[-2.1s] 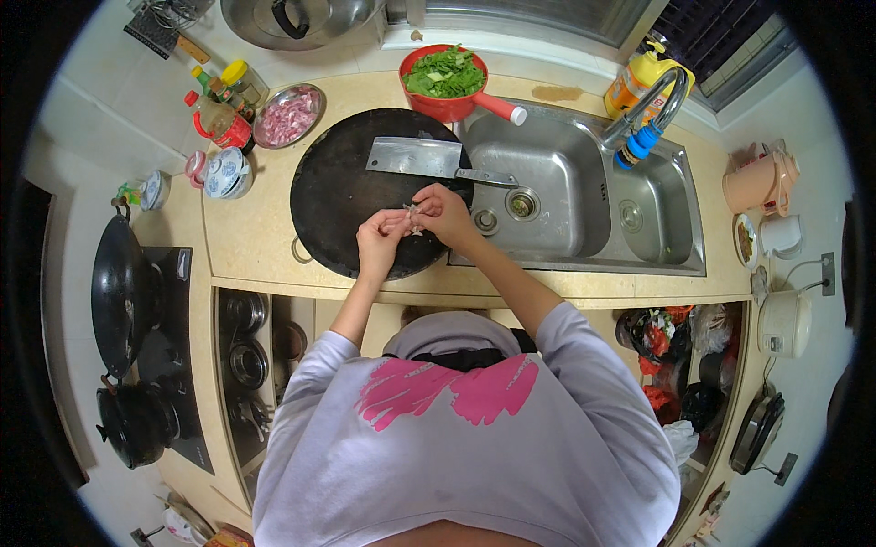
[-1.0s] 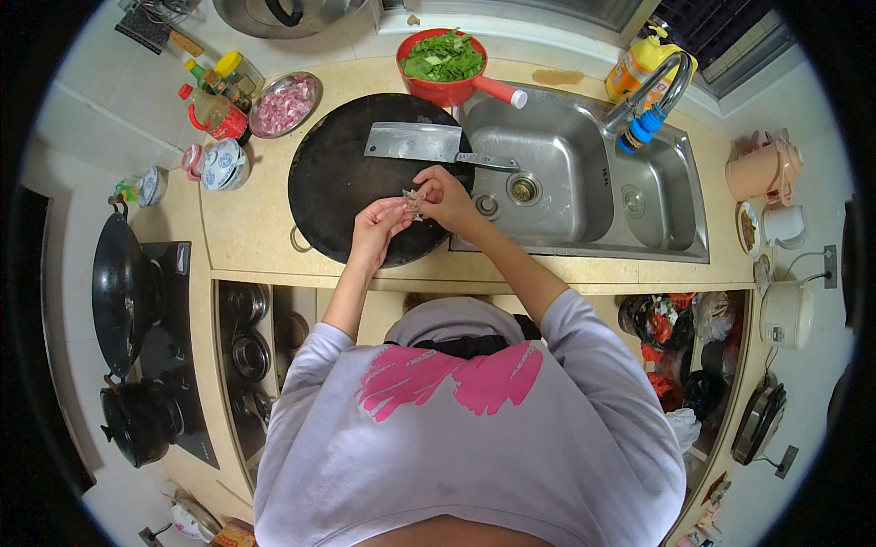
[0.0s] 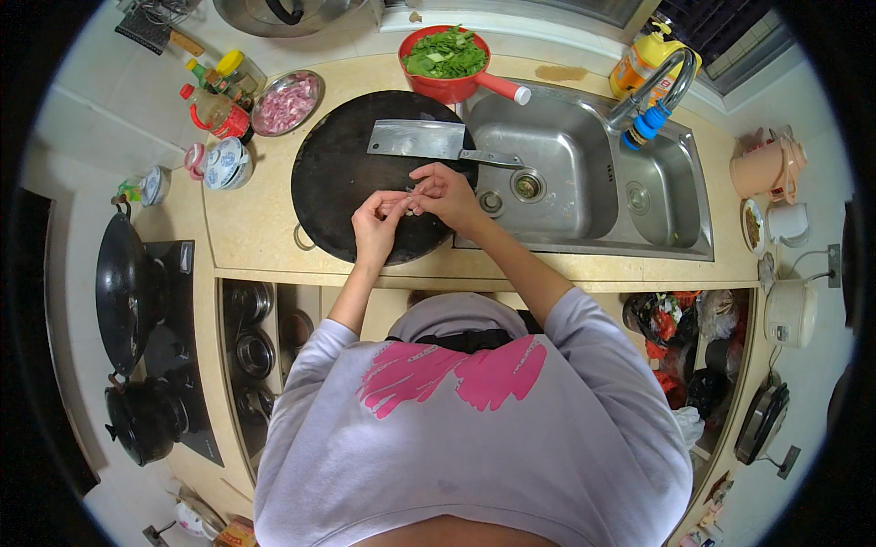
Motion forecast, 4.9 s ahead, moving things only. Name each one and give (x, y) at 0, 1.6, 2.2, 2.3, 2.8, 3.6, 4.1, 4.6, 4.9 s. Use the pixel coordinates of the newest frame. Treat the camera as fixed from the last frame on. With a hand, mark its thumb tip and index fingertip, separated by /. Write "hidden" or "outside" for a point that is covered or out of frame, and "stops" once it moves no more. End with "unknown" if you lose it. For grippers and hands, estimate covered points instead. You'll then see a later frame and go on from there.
left hand: (407, 200)/(406, 198) (404, 196)/(408, 190) (401, 195)/(404, 191) (401, 196)/(405, 192) (401, 197)/(409, 196) (402, 201)/(411, 199) (410, 212)/(410, 206) (394, 198)/(394, 199) (390, 192)/(391, 190)
right hand: (415, 201)/(415, 180) (418, 196)/(423, 167) (412, 196)/(421, 167) (412, 197)/(422, 168) (414, 200)/(426, 172) (421, 200)/(431, 175) (437, 201)/(445, 181) (431, 203)/(436, 180) (411, 195)/(416, 171)

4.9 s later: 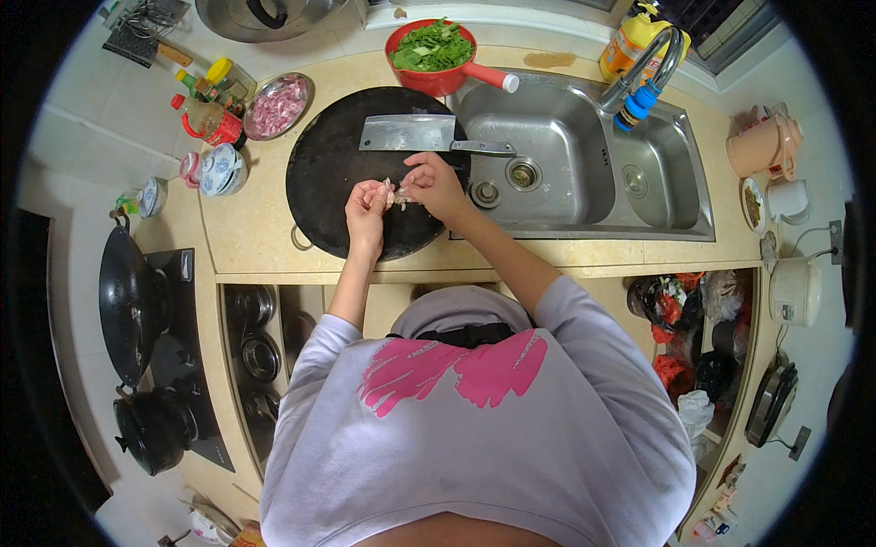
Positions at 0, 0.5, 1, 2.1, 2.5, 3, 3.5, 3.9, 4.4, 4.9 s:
left hand: (383, 187)/(384, 186) (393, 187)/(393, 180) (391, 187)/(392, 180) (395, 191)/(399, 184) (391, 203)/(390, 197) (402, 207)/(395, 207) (399, 201)/(399, 199) (395, 197)/(400, 193) stops
right hand: (404, 189)/(408, 165) (397, 183)/(406, 157) (400, 182)/(408, 157) (407, 187)/(416, 159) (421, 184)/(428, 160) (420, 198)/(421, 173) (406, 199)/(405, 169) (408, 197)/(409, 173) (409, 197)/(410, 179) (409, 195)/(410, 182)

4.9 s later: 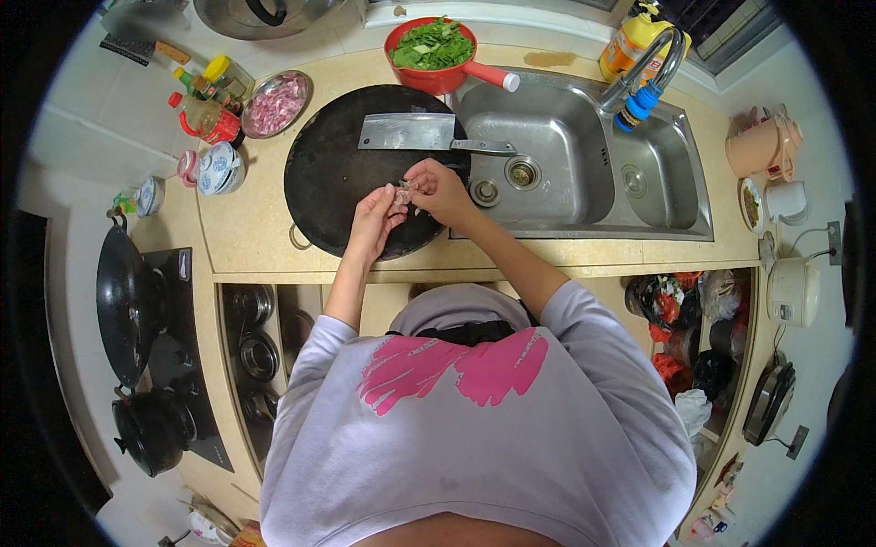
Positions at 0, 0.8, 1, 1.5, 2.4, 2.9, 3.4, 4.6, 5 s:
left hand: (396, 192)/(402, 193) (393, 200)/(392, 193) (393, 196)/(391, 192) (395, 197)/(392, 195) (388, 194)/(385, 185) (397, 191)/(399, 189) (397, 194)/(396, 187) (389, 194)/(388, 189) (389, 192)/(388, 184)
right hand: (409, 194)/(409, 181) (430, 189)/(437, 175) (425, 194)/(427, 178) (406, 190)/(407, 173) (407, 189)/(410, 165) (405, 190)/(410, 165) (404, 190)/(409, 168) (399, 190)/(400, 163) (402, 187)/(404, 159)

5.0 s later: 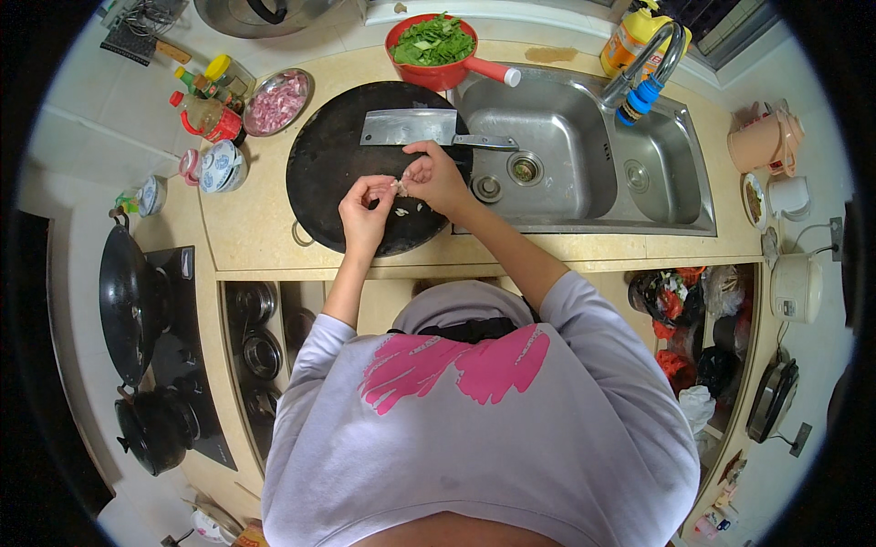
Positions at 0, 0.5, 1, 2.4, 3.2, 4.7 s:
left hand: (392, 187)/(390, 179) (392, 186)/(391, 178) (392, 186)/(393, 181) (383, 204)/(385, 190) (393, 188)/(393, 186) (388, 182)/(394, 182)

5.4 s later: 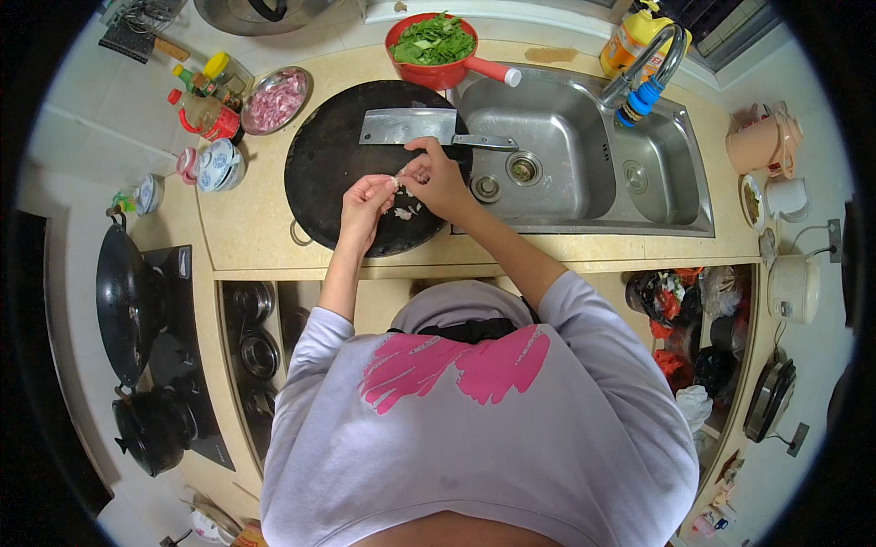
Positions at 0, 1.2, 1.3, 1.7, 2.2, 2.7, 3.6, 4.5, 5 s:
right hand: (404, 178)/(412, 149) (408, 180)/(419, 154) (409, 179)/(419, 155) (414, 176)/(422, 156) (404, 181)/(418, 156) (406, 184)/(415, 155) (426, 177)/(437, 155) (397, 189)/(401, 164) (402, 179)/(405, 157)

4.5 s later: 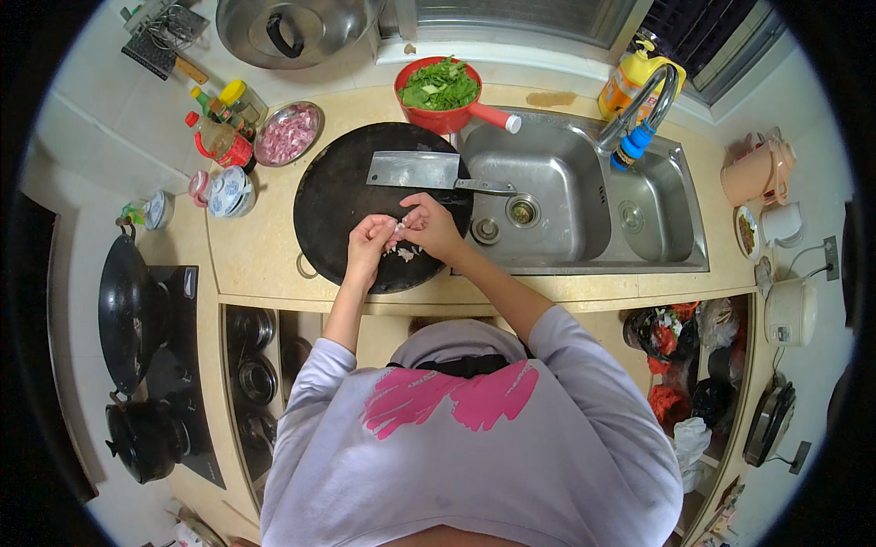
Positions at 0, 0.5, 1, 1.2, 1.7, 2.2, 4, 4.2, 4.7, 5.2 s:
left hand: (391, 222)/(394, 222) (402, 236)/(404, 224) (398, 231)/(392, 220) (397, 229)/(391, 221) (402, 228)/(397, 218) (389, 223)/(392, 216) (395, 226)/(397, 220) stops

